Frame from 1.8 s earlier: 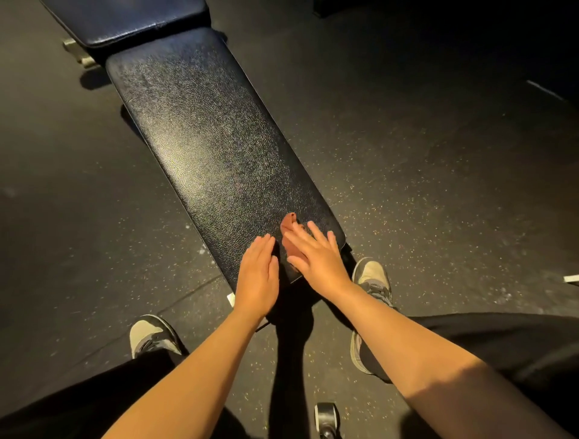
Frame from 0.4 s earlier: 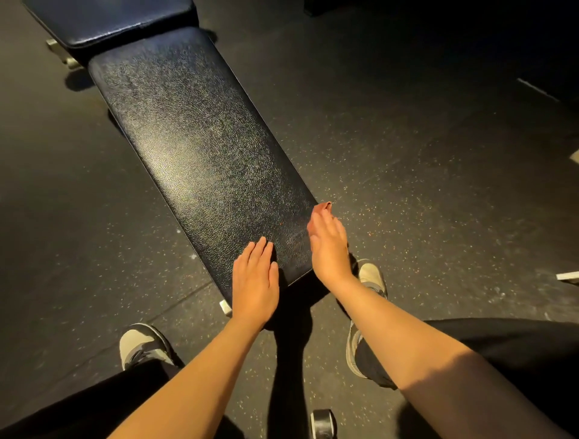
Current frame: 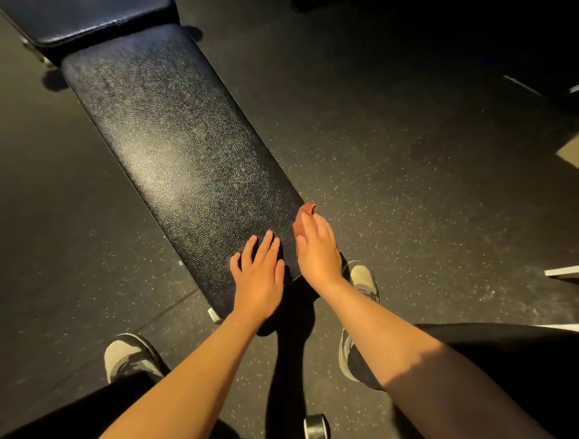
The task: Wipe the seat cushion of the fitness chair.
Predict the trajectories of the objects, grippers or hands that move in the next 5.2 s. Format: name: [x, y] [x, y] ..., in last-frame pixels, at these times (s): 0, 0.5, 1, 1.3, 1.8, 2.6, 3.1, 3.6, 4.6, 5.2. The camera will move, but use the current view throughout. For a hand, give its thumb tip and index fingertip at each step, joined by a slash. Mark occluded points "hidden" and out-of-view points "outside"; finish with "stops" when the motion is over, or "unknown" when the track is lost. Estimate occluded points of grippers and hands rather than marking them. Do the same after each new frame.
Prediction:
small reddish-orange cloth: [304, 218] [304, 213] [315, 226] [317, 246] [316, 243] [286, 252] [282, 246] [303, 231] [304, 224] [299, 242]
left hand: [278, 262]/[274, 241] [285, 257]/[281, 239] [283, 262]/[284, 244] [278, 275]/[283, 257] [268, 274]/[275, 256] [255, 280]/[264, 256] [256, 276]/[264, 253] [257, 270]/[264, 252] [257, 266]/[262, 245] [239, 260]/[244, 245]
right hand: [305, 236]/[307, 212] [308, 231]/[301, 205] [314, 229]/[319, 214] [313, 251]/[332, 235] [298, 250]/[303, 243] [292, 269]/[290, 250] [285, 264]/[282, 247] [297, 257]/[291, 238] [302, 252]/[298, 228] [279, 247]/[275, 218]

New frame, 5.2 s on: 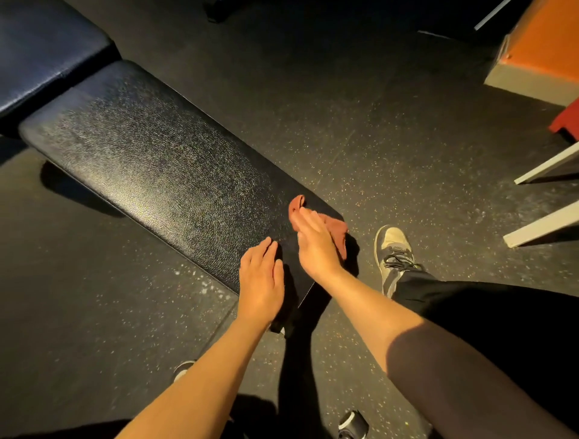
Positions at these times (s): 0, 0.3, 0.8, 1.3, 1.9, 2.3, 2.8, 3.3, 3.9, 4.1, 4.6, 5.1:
small reddish-orange cloth: [320, 224] [285, 251] [286, 247] [310, 228] [288, 248] [273, 225] [288, 217] [295, 270] [257, 270] [255, 261] [191, 223] [192, 225]
left hand: [277, 259]/[272, 246] [270, 288]/[271, 267] [264, 288]/[265, 268] [252, 275]/[260, 257] [239, 280]/[251, 257] [229, 240]/[236, 221] [232, 238]/[238, 220] [222, 280]/[237, 262] [231, 279]/[245, 258] [250, 295]/[263, 272] [190, 255]/[193, 231] [178, 257]/[189, 235]
right hand: [303, 236]/[291, 211] [298, 270]/[286, 249] [283, 266]/[275, 259] [302, 248]/[309, 227] [277, 262]/[281, 241] [258, 230]/[258, 213] [283, 226]/[276, 200] [289, 289]/[301, 259] [252, 275]/[259, 258] [266, 269]/[263, 262] [228, 261]/[238, 247] [229, 264]/[239, 252]

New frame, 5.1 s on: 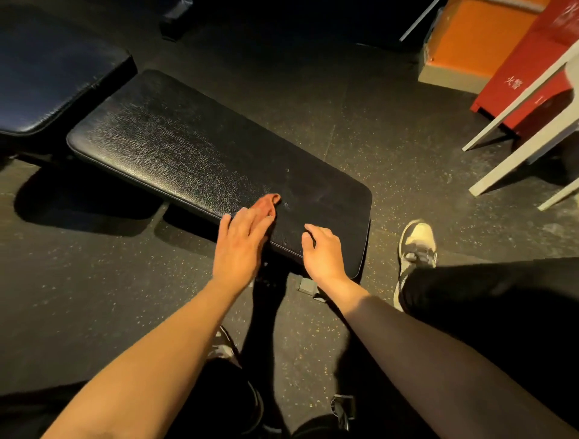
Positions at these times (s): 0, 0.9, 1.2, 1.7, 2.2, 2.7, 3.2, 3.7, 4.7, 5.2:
small reddish-orange cloth: [265, 208] [306, 211] [282, 200] [304, 214] [321, 195] [342, 198] [314, 182] [278, 173] [330, 181] [299, 175]
left hand: [255, 241]/[265, 217] [306, 227]/[313, 207] [281, 208]/[281, 192] [285, 226]/[297, 215] [270, 223]/[278, 205] [286, 217]/[287, 201] [273, 197]/[273, 186] [264, 184]/[263, 172] [276, 192]/[276, 181] [272, 189]/[274, 177]
right hand: [308, 233]/[307, 225] [323, 217]/[321, 210] [312, 222]/[309, 215] [300, 225]/[303, 203] [310, 210]/[311, 182] [334, 211]/[341, 182] [301, 194]/[297, 179] [279, 185]/[267, 177] [327, 194]/[332, 169] [293, 185]/[288, 164]

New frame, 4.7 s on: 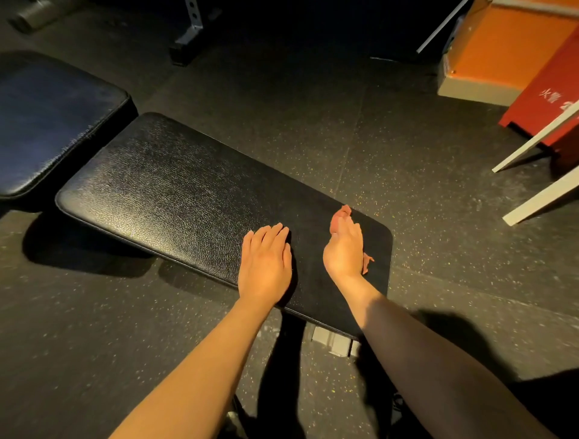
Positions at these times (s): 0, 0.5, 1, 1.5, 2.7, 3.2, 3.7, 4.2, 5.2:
small reddish-orange cloth: [344, 226] [309, 224] [355, 285] [344, 271] [317, 305] [258, 262] [227, 230] [243, 218] [242, 228]
left hand: [283, 245]/[282, 231] [277, 245]/[280, 228] [296, 306]/[297, 282] [293, 289]/[299, 271] [246, 289]/[258, 272] [214, 272]/[225, 252] [199, 237]/[209, 232] [201, 236]/[210, 224] [191, 238]/[201, 227]
right hand: [341, 241]/[346, 212] [302, 236]/[295, 211] [344, 306]/[352, 266] [335, 287]/[343, 253] [302, 317]/[327, 296] [246, 280]/[263, 251] [215, 236]/[220, 213] [244, 236]/[246, 215] [227, 236]/[239, 209]

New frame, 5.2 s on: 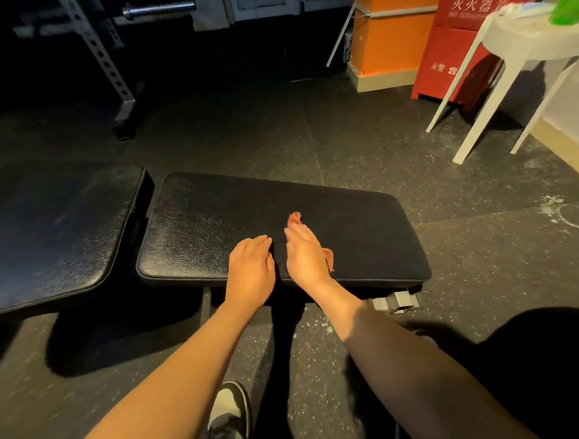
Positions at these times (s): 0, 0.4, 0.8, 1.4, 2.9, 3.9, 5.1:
small reddish-orange cloth: [301, 232] [287, 208] [264, 206] [265, 215] [245, 255] [196, 260] [184, 219]
left hand: [265, 256]/[267, 245] [242, 241]/[240, 229] [242, 242]/[241, 228] [234, 244]/[235, 230] [214, 284]/[221, 264] [152, 281]/[158, 261] [134, 254]/[143, 245]
right hand: [292, 243]/[292, 218] [289, 216]/[280, 205] [264, 223]/[255, 217] [257, 225]/[252, 214] [244, 276]/[250, 242] [193, 278]/[191, 251] [179, 230]/[189, 216]

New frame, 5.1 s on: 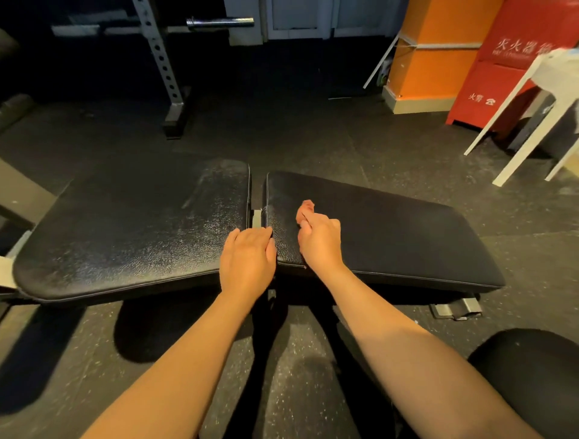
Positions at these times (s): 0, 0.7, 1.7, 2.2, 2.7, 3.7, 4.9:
small reddish-orange cloth: [305, 212] [280, 219] [290, 230] [238, 230] [211, 238] [190, 254] [179, 245]
left hand: [268, 240]/[270, 232] [265, 243]/[267, 242] [259, 260]/[261, 246] [216, 268]/[210, 249] [163, 284]/[163, 262] [145, 286]/[149, 265] [139, 275]/[152, 264]
right hand: [305, 221]/[304, 210] [286, 228]/[275, 235] [290, 245]/[288, 222] [240, 248]/[235, 230] [211, 254]/[210, 234] [186, 279]/[193, 251] [184, 267]/[178, 257]

